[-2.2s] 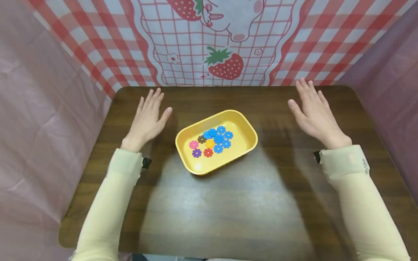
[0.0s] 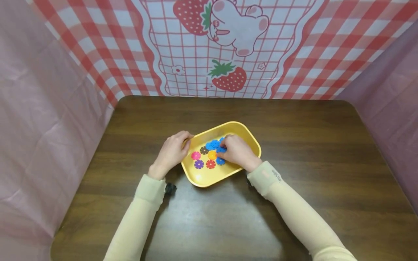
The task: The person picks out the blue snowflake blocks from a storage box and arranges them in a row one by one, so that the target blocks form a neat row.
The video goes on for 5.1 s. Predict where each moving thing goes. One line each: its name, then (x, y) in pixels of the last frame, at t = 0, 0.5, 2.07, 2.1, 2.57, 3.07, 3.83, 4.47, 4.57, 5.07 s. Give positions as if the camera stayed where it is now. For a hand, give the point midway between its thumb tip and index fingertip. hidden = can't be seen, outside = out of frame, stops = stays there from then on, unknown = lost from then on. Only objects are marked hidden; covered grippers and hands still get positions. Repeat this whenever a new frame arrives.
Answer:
blue snowflake block: (221, 150) (223, 148) (271, 163) (271, 163) (269, 169) stops
right hand: (224, 154) (224, 151) (272, 164) (272, 165) (270, 171) (271, 169) (259, 145) (228, 154) (225, 156) (224, 161)

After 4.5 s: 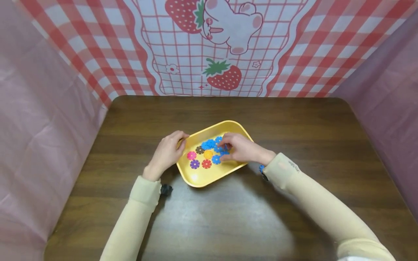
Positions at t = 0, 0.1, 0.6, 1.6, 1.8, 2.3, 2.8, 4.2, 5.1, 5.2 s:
blue snowflake block: (216, 159) (216, 159) (216, 159) (218, 155) (222, 150) (246, 144) (266, 158) (275, 168) stops
right hand: (223, 154) (221, 156) (220, 160) (220, 157) (225, 152) (249, 147) (269, 160) (277, 170) (277, 158) (277, 156)

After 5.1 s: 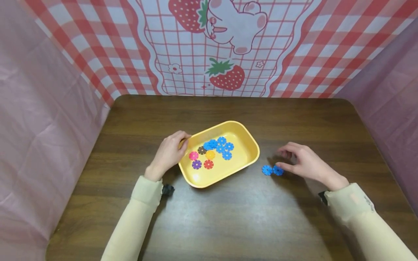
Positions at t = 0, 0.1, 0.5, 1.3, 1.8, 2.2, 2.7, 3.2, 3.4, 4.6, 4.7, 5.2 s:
blue snowflake block: (227, 155) (227, 155) (227, 155) (227, 155) (227, 155) (226, 154) (227, 155) (228, 152) (231, 148) (280, 145) (284, 148) (290, 161)
right hand: (280, 159) (280, 157) (273, 148) (238, 145) (231, 153) (230, 156) (230, 157) (231, 154) (234, 150) (283, 149) (286, 152) (291, 164)

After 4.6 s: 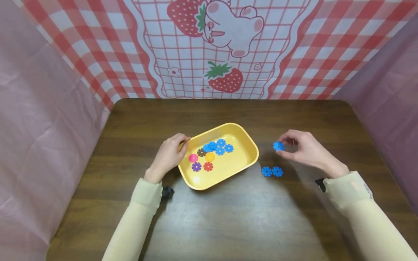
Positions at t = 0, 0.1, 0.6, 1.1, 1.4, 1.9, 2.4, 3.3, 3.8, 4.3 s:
blue snowflake block: (279, 146) (282, 149) (288, 162) (287, 169) (288, 171) stops
right hand: (281, 150) (284, 153) (290, 165) (290, 170) (289, 172) (289, 172) (289, 169) (277, 147) (254, 141) (232, 144)

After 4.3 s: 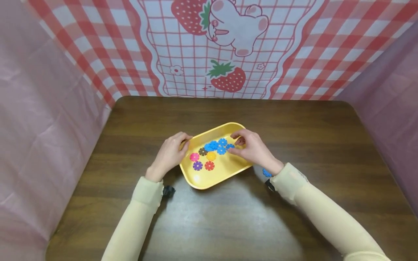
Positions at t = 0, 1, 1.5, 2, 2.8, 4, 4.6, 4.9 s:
blue snowflake block: (230, 147) (230, 148) (229, 148) (231, 147) (256, 147) (299, 167) (301, 172) (300, 173)
right hand: (234, 144) (233, 148) (230, 148) (233, 148) (260, 147) (301, 167) (303, 172) (303, 172)

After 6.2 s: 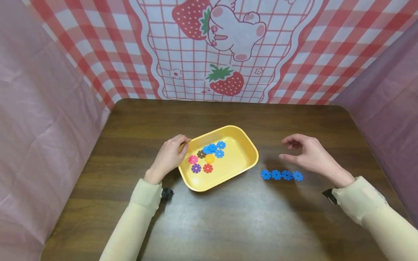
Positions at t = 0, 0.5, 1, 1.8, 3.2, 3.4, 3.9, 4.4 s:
blue snowflake block: (219, 154) (219, 154) (219, 154) (219, 153) (224, 149) (229, 148) (251, 143) (273, 147)
right hand: (283, 150) (249, 145) (231, 149) (223, 155) (227, 151) (232, 150) (254, 144) (275, 148)

